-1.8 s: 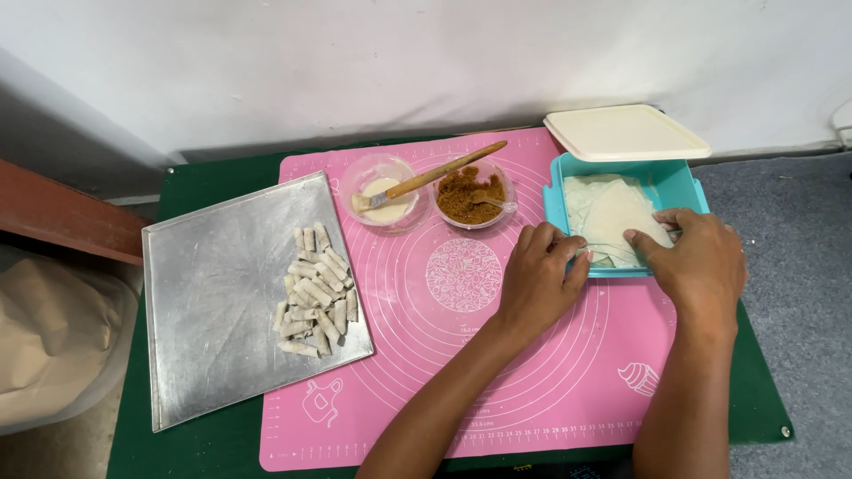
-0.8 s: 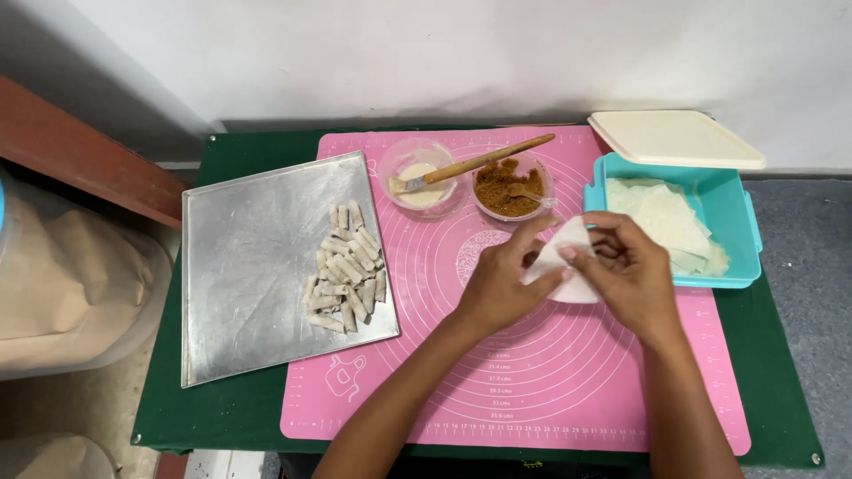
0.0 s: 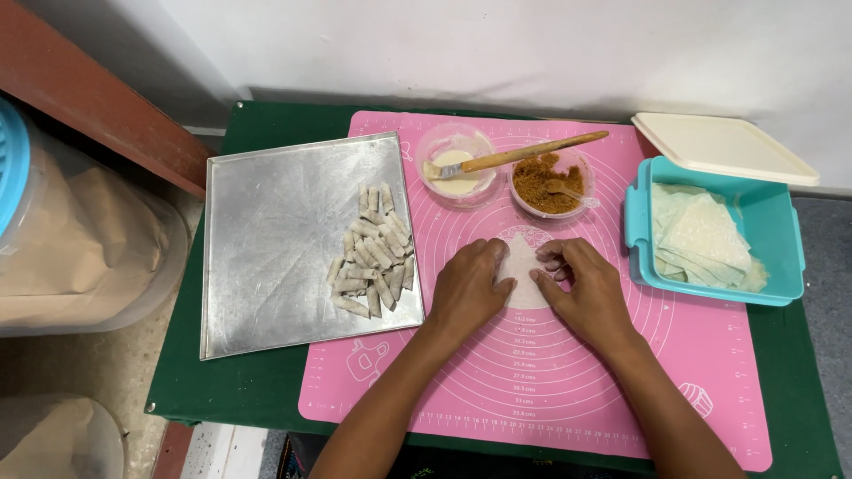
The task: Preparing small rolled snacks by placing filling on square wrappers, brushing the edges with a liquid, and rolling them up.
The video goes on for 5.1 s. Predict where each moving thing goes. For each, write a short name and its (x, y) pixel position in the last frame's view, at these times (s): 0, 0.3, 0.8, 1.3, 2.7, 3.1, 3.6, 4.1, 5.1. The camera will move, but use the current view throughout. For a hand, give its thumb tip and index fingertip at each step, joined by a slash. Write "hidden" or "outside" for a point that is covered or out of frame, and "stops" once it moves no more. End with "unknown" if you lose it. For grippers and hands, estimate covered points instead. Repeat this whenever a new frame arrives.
small clear plastic spoon: (575, 196) (575, 196) (572, 194) (568, 191) (565, 216) (568, 208) (565, 216) (563, 210) (562, 199)
left hand: (508, 286)/(502, 260) (511, 262)/(501, 255) (529, 206)/(529, 222) (530, 216)/(529, 220) (531, 223)/(531, 222) (533, 223)/(532, 224) (534, 223)/(533, 224) (532, 221)/(532, 222) (522, 227)/(523, 224)
right hand: (537, 273)/(544, 257) (575, 239)/(581, 229) (583, 196)/(600, 195) (582, 193)/(585, 190) (584, 217)/(586, 208) (580, 217)/(586, 208) (584, 220)/(587, 212) (585, 217)/(586, 206) (589, 208)/(593, 202)

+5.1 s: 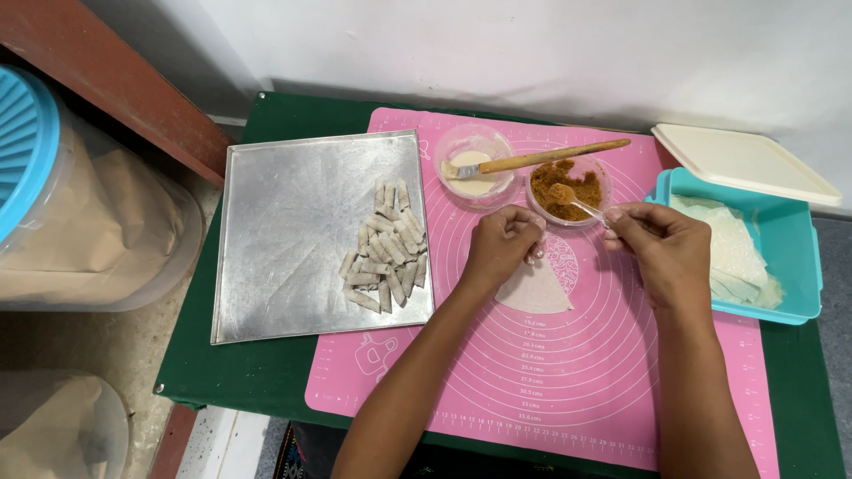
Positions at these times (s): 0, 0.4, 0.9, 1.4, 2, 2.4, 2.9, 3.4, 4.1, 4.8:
small clear plastic spoon: (582, 205) (579, 258) (561, 292) (558, 289) (571, 285) (572, 288) (604, 260) (608, 203) (594, 207) (594, 207)
wooden-handled pastry brush: (538, 157) (538, 157) (538, 157) (538, 157) (538, 157) (538, 157) (538, 157) (538, 157) (538, 157) (536, 180)
left hand: (539, 230)/(541, 227) (528, 270)/(524, 247) (538, 303)/(526, 279) (540, 294)/(527, 281) (536, 298)/(530, 276) (522, 283)/(528, 281) (528, 254)/(530, 249) (554, 221)/(554, 226) (523, 216)/(528, 231) (483, 199)/(492, 213)
right hand: (610, 215)/(614, 209) (609, 265)/(607, 257) (587, 301)/(586, 293) (581, 306)/(583, 294) (597, 300)/(599, 291) (599, 300)/(598, 290) (631, 282)/(633, 267) (620, 210)/(626, 202) (601, 195)/(622, 176) (555, 192)/(559, 180)

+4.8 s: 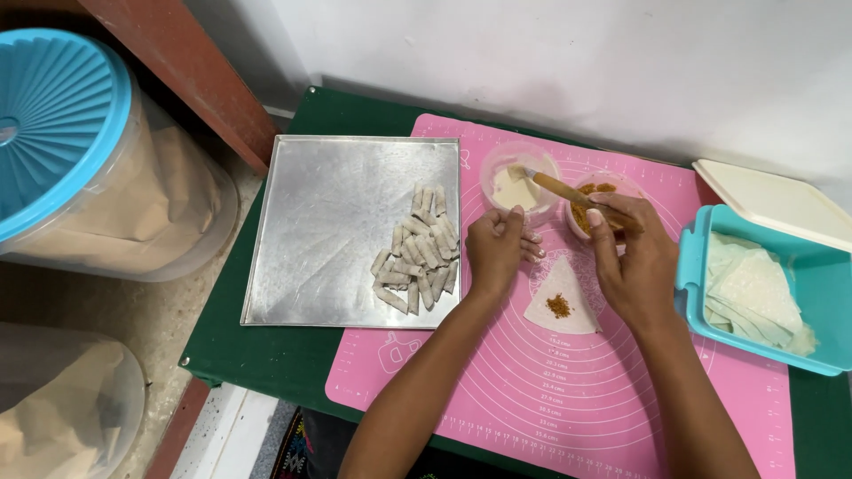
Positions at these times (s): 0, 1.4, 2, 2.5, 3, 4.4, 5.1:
wooden-handled pastry brush: (576, 197) (683, 288) (693, 295) (681, 296) (686, 296) (583, 169) (585, 169)
left hand: (519, 210)/(526, 225) (547, 275)/(546, 274) (546, 277)/(542, 277) (545, 276)/(540, 278) (543, 276)/(539, 279) (511, 240)/(503, 202) (517, 236)/(523, 217)
right hand: (596, 210)/(601, 199) (738, 297)/(729, 292) (749, 306)/(741, 301) (730, 305)/(722, 301) (735, 305)/(729, 301) (619, 160)/(607, 165) (601, 252)/(604, 251)

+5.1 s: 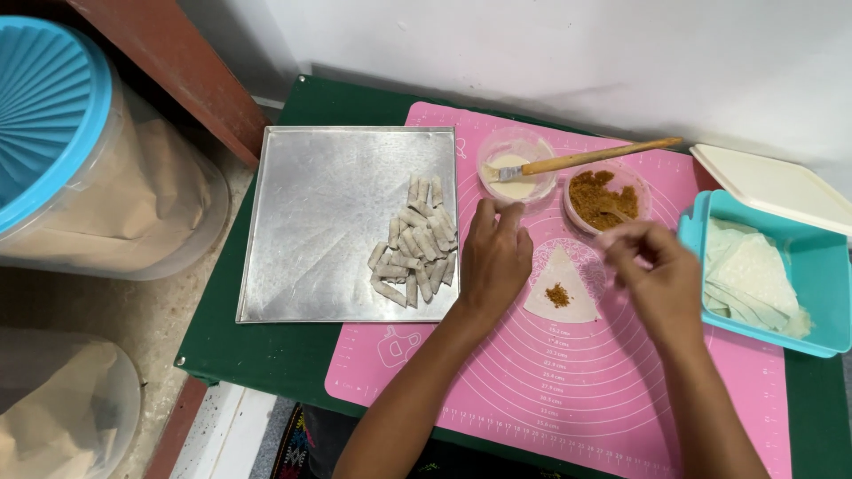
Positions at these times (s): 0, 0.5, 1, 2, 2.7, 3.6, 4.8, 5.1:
left hand: (516, 227)/(522, 208) (538, 277)/(537, 270) (553, 294)/(546, 283) (553, 309)/(545, 292) (550, 315)/(544, 292) (544, 322)/(546, 306) (548, 307)/(538, 306) (552, 315)/(542, 307)
right hand: (602, 242)/(605, 241) (526, 312)/(543, 307) (566, 311)/(577, 313) (576, 312)/(591, 308) (563, 312)/(567, 312) (565, 310)/(576, 292) (573, 318)/(569, 306) (574, 315)/(572, 308)

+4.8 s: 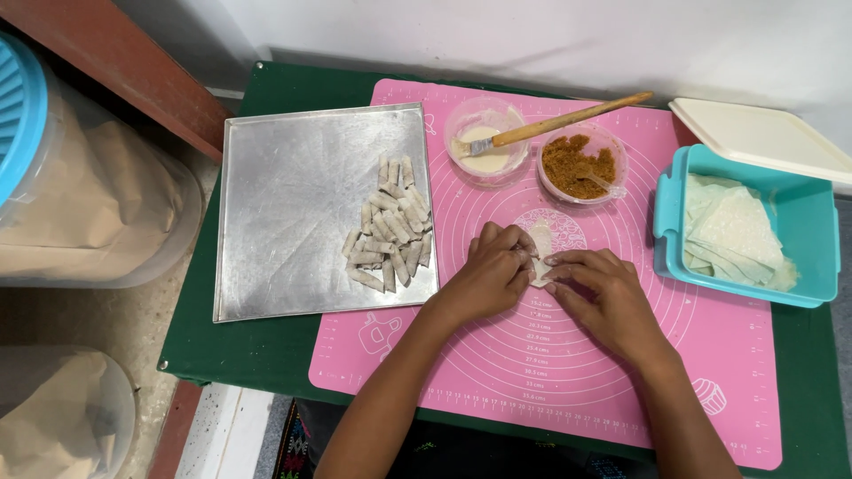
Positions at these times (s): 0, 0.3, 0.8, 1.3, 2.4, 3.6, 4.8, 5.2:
thin white triangular pastry wrapper: (541, 261) (540, 256) (541, 255) (545, 256) (542, 251) (542, 247) stops
left hand: (527, 281)/(518, 281) (532, 289)/(521, 282) (531, 280)/(515, 278) (531, 282)/(529, 277) (531, 274)/(518, 271) (532, 273)/(534, 262) (531, 264)/(530, 250) (533, 253)/(532, 251)
right hand: (551, 290)/(547, 279) (552, 287)/(550, 280) (551, 286)/(558, 283) (559, 289)/(554, 276) (549, 268)/(559, 269) (556, 268)/(556, 260) (549, 260)/(546, 249) (548, 255)/(550, 248)

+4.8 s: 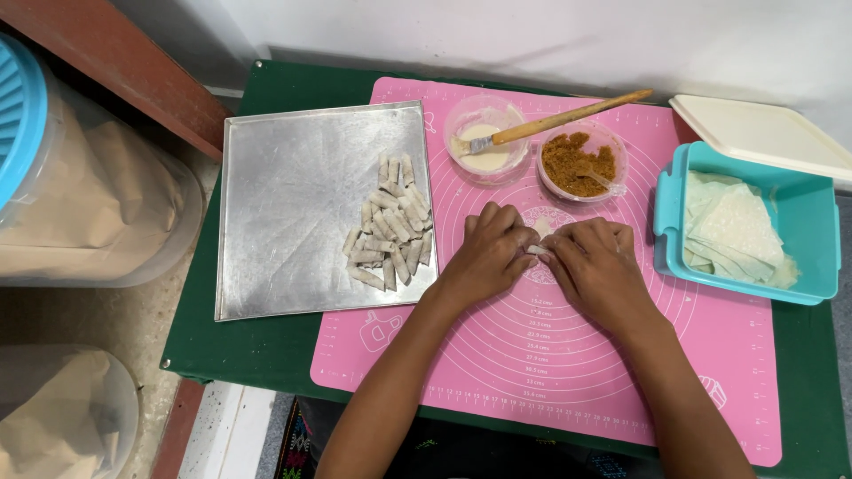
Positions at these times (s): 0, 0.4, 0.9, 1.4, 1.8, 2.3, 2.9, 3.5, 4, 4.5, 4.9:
thin white triangular pastry wrapper: (539, 243) (540, 239) (545, 238) (539, 246) (538, 245) (540, 243) (542, 236) (543, 231) (468, 240) (393, 263) (396, 264)
left hand: (530, 261)/(529, 247) (532, 251)/(531, 248) (533, 245)/(531, 245) (530, 257)/(525, 251) (523, 254)/(529, 240) (533, 246)/(527, 247) (531, 235)/(534, 235) (534, 238)/(535, 231) (464, 259)/(464, 252) (393, 282)/(387, 268) (396, 280)/(386, 270)
right hand: (548, 257)/(545, 247) (546, 252)/(549, 246) (545, 255)/(550, 243) (550, 259)/(553, 249) (553, 255)/(547, 245) (548, 252)/(546, 239) (548, 243)/(547, 230) (547, 235)/(548, 227) (475, 259)/(473, 238) (404, 269)/(398, 255) (415, 272)/(409, 262)

